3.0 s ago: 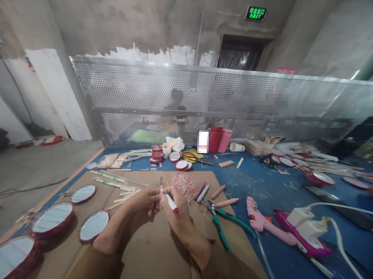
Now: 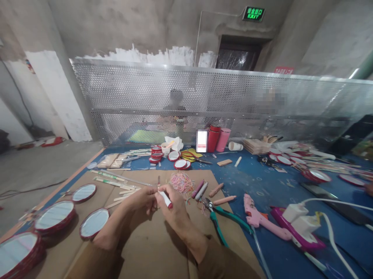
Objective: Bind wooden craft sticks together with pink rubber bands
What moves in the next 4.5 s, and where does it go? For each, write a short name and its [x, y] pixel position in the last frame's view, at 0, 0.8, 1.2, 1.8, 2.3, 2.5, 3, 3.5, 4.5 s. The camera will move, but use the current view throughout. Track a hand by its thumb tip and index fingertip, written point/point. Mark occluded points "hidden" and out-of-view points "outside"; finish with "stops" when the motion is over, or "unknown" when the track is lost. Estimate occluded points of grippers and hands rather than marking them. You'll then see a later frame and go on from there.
white marker with red end: [166, 198] [168, 200] [170, 197] stops
left hand: [164, 201]/[161, 204] [165, 198]/[160, 202] [166, 196]/[159, 203] stops
right hand: [157, 194]/[155, 192] [159, 193]/[156, 192] [162, 190]/[159, 192] [165, 188]/[165, 192] stops

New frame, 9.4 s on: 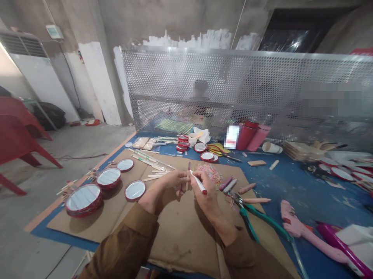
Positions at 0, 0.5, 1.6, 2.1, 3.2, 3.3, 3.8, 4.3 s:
left hand: [194, 180]/[187, 186] [196, 180]/[189, 185] [197, 181]/[191, 184] [197, 181]/[196, 184] [197, 181]/[191, 184] stops

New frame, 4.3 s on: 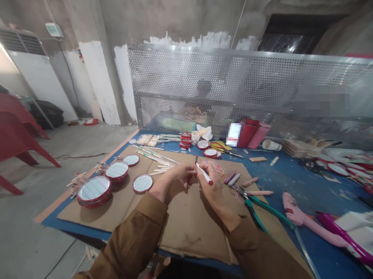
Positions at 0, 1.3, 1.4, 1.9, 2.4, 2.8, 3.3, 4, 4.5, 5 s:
right hand: [198, 167]/[198, 170] [199, 168]/[198, 171] [199, 168]/[199, 171] [197, 169]/[197, 171] [198, 168]/[198, 170] [198, 168]/[198, 170] [198, 168]/[197, 169] [199, 167]/[199, 169] [198, 168]/[198, 169] [207, 170]/[201, 162]

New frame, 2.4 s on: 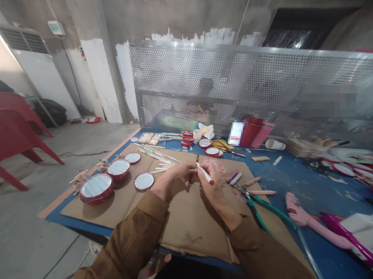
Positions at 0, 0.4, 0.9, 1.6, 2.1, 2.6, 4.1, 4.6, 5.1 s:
white marker with red end: [206, 174] [207, 173] [206, 173] [207, 173] [207, 174] [208, 169] [197, 167] stops
right hand: [200, 167]/[199, 169] [200, 167]/[199, 168] [199, 167]/[198, 168] [200, 166]/[200, 167] [200, 166]/[199, 168] [208, 169]/[202, 161] [229, 130]/[232, 126] [231, 129]/[235, 126] [214, 137]/[212, 137]

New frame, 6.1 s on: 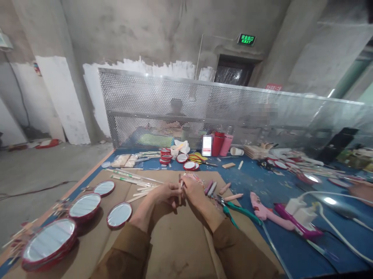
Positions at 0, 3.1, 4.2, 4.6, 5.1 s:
white marker with red end: [182, 185] hidden [189, 192] stops

